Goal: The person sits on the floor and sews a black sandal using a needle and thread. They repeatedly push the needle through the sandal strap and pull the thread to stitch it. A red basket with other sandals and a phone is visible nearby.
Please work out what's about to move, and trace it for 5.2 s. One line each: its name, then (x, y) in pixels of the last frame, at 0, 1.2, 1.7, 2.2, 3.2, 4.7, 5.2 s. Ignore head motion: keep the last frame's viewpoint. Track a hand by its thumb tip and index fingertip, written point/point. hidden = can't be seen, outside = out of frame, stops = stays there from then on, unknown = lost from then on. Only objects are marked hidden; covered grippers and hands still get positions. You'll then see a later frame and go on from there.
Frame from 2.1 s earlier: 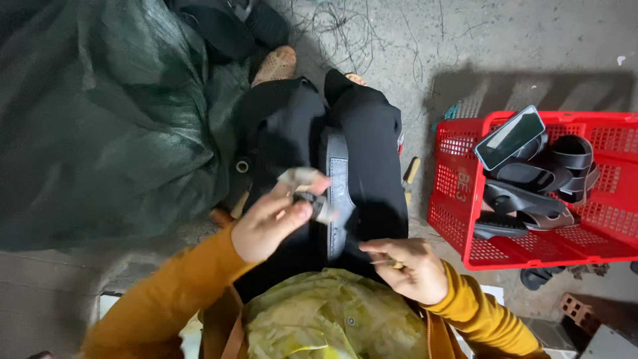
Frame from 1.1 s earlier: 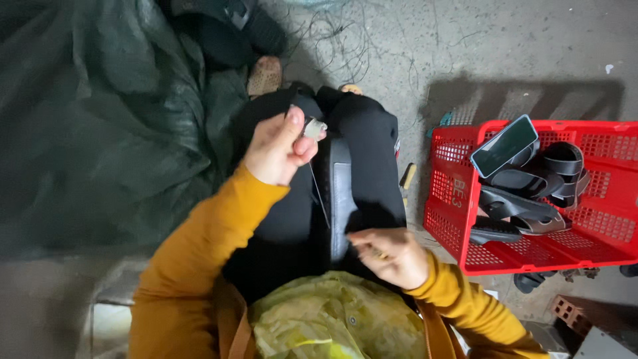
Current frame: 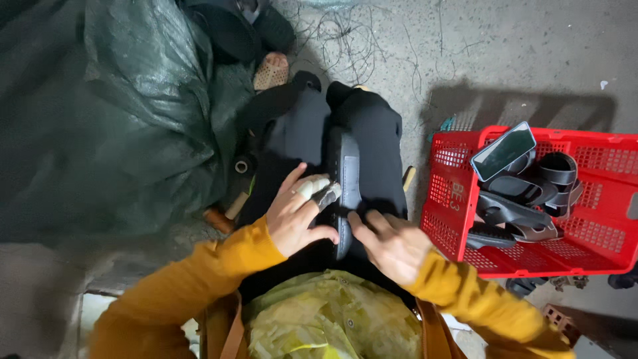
wooden-handled sewing awl needle: hidden (378, 254) (456, 252) (419, 239) (355, 217) (397, 250) (379, 234)
black sewing thread: hidden hidden hidden (333, 179) hidden (361, 227) (332, 199)
left hand: (345, 243)/(336, 192) (351, 239)/(348, 239) (345, 253)/(328, 216) (316, 87)/(317, 125) (336, 233)/(321, 228) (341, 212)/(344, 223) (315, 164)/(313, 136)
right hand: (367, 236)/(350, 221) (401, 259)/(381, 242) (487, 245)/(489, 196) (366, 226)/(355, 220) (358, 231)/(354, 214) (380, 240)/(371, 230) (385, 220)/(361, 207)

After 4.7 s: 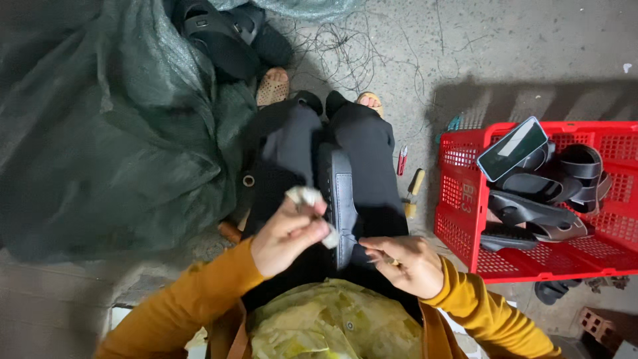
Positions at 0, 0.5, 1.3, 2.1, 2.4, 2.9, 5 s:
wooden-handled sewing awl needle: (387, 260) (369, 244) (344, 222) hidden hidden hidden (403, 224)
black sewing thread: (349, 238) (318, 212) hidden hidden (351, 238) (325, 229) (366, 216)
left hand: (325, 226)/(331, 236) (300, 179)/(295, 152) (328, 247)/(315, 240) (347, 234)/(339, 234) (343, 252)/(315, 258) (331, 243)/(313, 231) (304, 208)/(302, 200)
right hand: (370, 250)/(360, 241) (373, 230)/(349, 219) (343, 235)/(344, 218) (415, 250)/(382, 232) (383, 240)/(365, 231) (364, 246)/(360, 218) (425, 235)/(409, 214)

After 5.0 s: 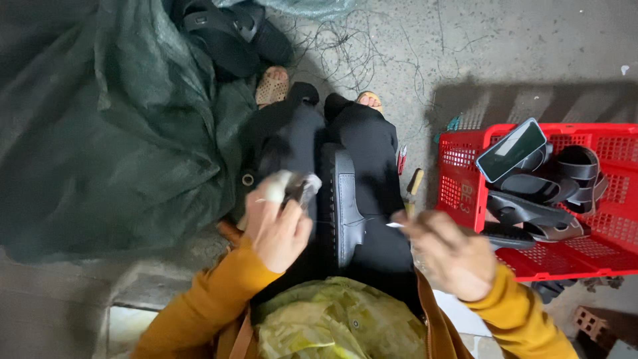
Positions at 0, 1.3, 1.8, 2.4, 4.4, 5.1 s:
wooden-handled sewing awl needle: (404, 226) hidden hidden (387, 248) (375, 241) (382, 236)
black sewing thread: (367, 218) hidden hidden (351, 227) hidden (356, 219)
left hand: (306, 210)/(303, 202) (331, 229)/(326, 205) (341, 244)/(338, 244) (316, 197)/(329, 199) (341, 228)/(327, 246) (320, 203)/(303, 222)
right hand: (425, 238)/(410, 217) (367, 235)/(348, 220) (383, 244)/(368, 231) (368, 239)/(358, 230) (398, 244)/(374, 230) (377, 231)/(368, 218)

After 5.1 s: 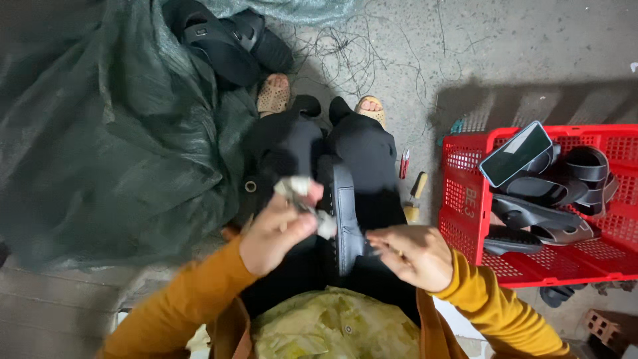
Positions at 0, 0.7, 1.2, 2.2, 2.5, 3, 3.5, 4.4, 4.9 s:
black sandal: (344, 217) (341, 217) (343, 204) (344, 206) (345, 205) (349, 211) (342, 209) (336, 200) (346, 207)
wooden-handled sewing awl needle: (380, 250) hidden hidden (376, 237) (500, 235) (394, 242) (374, 230) (341, 211) hidden
left hand: (316, 219)/(301, 237) (343, 234)/(325, 187) (343, 229)/(328, 185) (340, 238)/(330, 252) (352, 259)/(329, 246) (321, 193)/(327, 202) (298, 174)/(301, 141) (323, 247)/(318, 241) (342, 219)/(331, 198)
right hand: (375, 245)/(366, 232) (373, 229)/(348, 219) (354, 223)/(346, 211) (393, 245)/(372, 232) (477, 231)/(483, 223) (377, 233)/(364, 223) (378, 219)/(351, 208) (346, 225)/(342, 207) (378, 225)/(352, 208)

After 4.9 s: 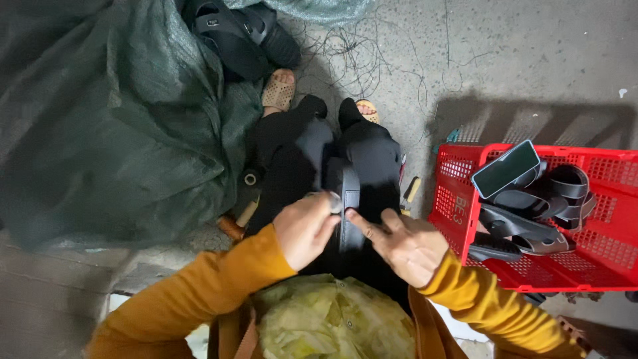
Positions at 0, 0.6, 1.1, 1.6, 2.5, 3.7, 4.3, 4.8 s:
black sandal: (348, 213) (344, 204) (346, 213) (345, 210) (344, 200) (344, 207) (346, 200) (346, 207)
wooden-handled sewing awl needle: hidden hidden (375, 240) (359, 214) (349, 208) hidden (367, 221) (360, 214)
black sewing thread: hidden hidden (354, 223) hidden hidden (344, 209) (324, 158) hidden
left hand: (343, 223)/(334, 204) (345, 239)/(339, 239) (328, 220)/(322, 229) (289, 121)/(276, 118) (332, 237)/(323, 230) (337, 246)/(302, 229) (301, 71)/(304, 101) (343, 215)/(326, 186)
right hand: (377, 232)/(355, 216) (379, 245)/(368, 243) (373, 235)/(361, 223) (374, 221)/(355, 207) (353, 221)/(351, 205) (440, 217)/(450, 186) (364, 214)/(352, 199) (378, 212)/(353, 198)

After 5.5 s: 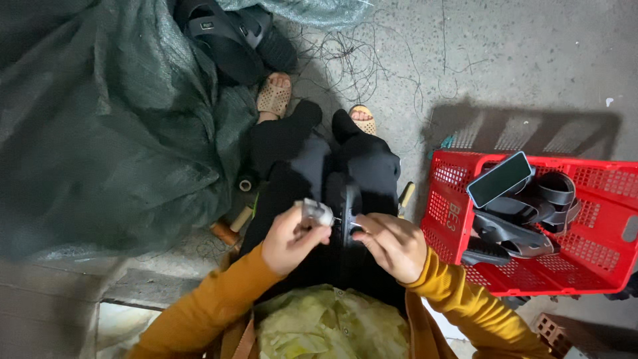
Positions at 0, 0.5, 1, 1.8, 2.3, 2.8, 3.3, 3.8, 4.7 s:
black sandal: (346, 223) (347, 216) (351, 224) (349, 223) (345, 213) (347, 220) (347, 212) (347, 209) (347, 217)
wooden-handled sewing awl needle: (355, 224) (373, 242) (390, 229) (363, 219) (348, 213) (358, 229) (368, 245) (414, 215) (391, 242)
black sewing thread: hidden hidden (356, 222) hidden hidden hidden hidden (381, 212) (357, 220)
left hand: (331, 234)/(329, 226) (351, 235)/(337, 245) (341, 241)/(315, 224) (331, 206)/(328, 178) (344, 223)/(331, 200) (341, 238)/(330, 206) (353, 235)/(341, 240) (359, 232)/(345, 242) (330, 221)/(325, 225)
right hand: (354, 236)/(353, 219) (390, 249)/(374, 237) (380, 245)/(382, 202) (381, 226)/(358, 212) (361, 224)/(354, 212) (366, 226)/(355, 213) (394, 250)/(373, 235) (416, 225)/(405, 218) (375, 238)/(366, 216)

